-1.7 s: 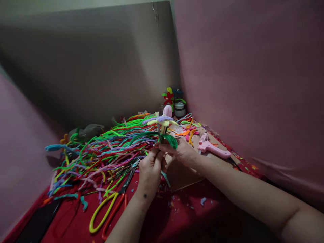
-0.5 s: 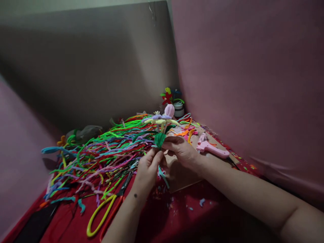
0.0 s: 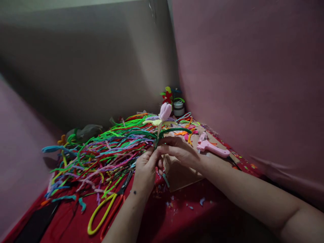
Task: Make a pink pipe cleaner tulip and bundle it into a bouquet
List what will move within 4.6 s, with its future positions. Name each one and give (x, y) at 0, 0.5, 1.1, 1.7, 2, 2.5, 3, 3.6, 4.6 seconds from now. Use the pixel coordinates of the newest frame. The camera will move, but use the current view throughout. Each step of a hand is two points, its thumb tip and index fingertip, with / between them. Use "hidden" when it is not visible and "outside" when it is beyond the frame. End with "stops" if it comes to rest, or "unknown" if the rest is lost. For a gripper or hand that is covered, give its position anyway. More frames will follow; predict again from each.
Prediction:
pipe cleaner flower bouquet: (159, 131) (159, 132) (159, 133) (163, 133) (163, 130) (159, 128) (163, 130) (163, 130) (164, 138)
left hand: (162, 149)/(162, 161) (164, 151)/(170, 159) (161, 151)/(162, 158) (165, 153)/(167, 159) (164, 151)/(166, 155) (156, 149)/(159, 155) (162, 151)/(165, 157) (163, 152)/(169, 158) (165, 149)/(166, 153)
right hand: (159, 148)/(161, 155) (159, 146)/(161, 154) (159, 147)/(159, 156) (161, 145)/(161, 152) (160, 143)/(158, 151) (164, 144)/(161, 155) (163, 146)/(159, 146) (165, 143)/(162, 149) (165, 147)/(166, 153)

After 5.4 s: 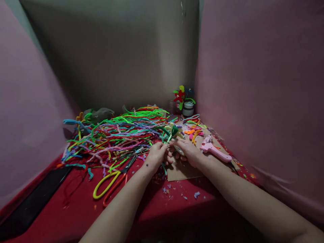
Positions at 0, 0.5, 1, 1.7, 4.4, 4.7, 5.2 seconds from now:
small roll of clear tape: (179, 150) (179, 150) (179, 150) (178, 149) (180, 148) (177, 152) (172, 159)
scissors with yellow and red handles: (120, 175) (122, 176) (111, 185) (160, 172) hidden (128, 174) (126, 173)
left hand: (170, 143)/(170, 149) (119, 182)/(115, 181) (114, 188)/(112, 180) (168, 175)/(171, 180) unknown
right hand: (172, 140)/(171, 147) (174, 143)/(172, 146) (174, 144)/(171, 145) (174, 143)/(172, 145) (177, 142)/(174, 145) (175, 146)/(170, 149) (169, 156)/(165, 158)

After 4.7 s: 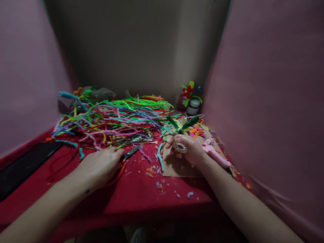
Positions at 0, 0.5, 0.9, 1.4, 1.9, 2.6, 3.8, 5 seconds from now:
pipe cleaner flower bouquet: (181, 128) (181, 128) (181, 128) (181, 128) (181, 128) (183, 126) (188, 117) (193, 118)
small roll of clear tape: (180, 147) (175, 155) (175, 155) (172, 150) (173, 153) (174, 159) (177, 157) (177, 157)
left hand: (123, 159)/(124, 158) (167, 150)/(168, 147) (163, 155)/(172, 146) (168, 152)/(165, 158) (168, 159)/(164, 163) (181, 133)/(172, 136) (183, 137)/(180, 138) (178, 132)/(175, 128)
right hand: (177, 141)/(171, 144) (170, 151)/(164, 152) (171, 152)/(163, 154) (167, 153)/(162, 145) (171, 156)/(166, 154) (174, 152)/(168, 155) (187, 129)/(185, 134) (186, 129)/(181, 131)

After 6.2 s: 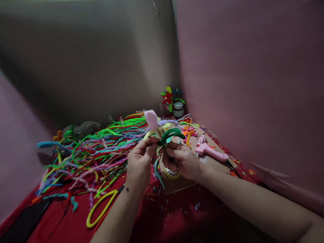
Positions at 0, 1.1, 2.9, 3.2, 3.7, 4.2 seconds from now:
pipe cleaner flower bouquet: (161, 134) (163, 137) (161, 135) (164, 133) (170, 129) (170, 131)
right hand: (167, 149)/(164, 152) (165, 149)/(167, 154) (168, 145)/(173, 149) (169, 145)/(170, 144) (176, 136)/(176, 138) (175, 136)/(173, 142)

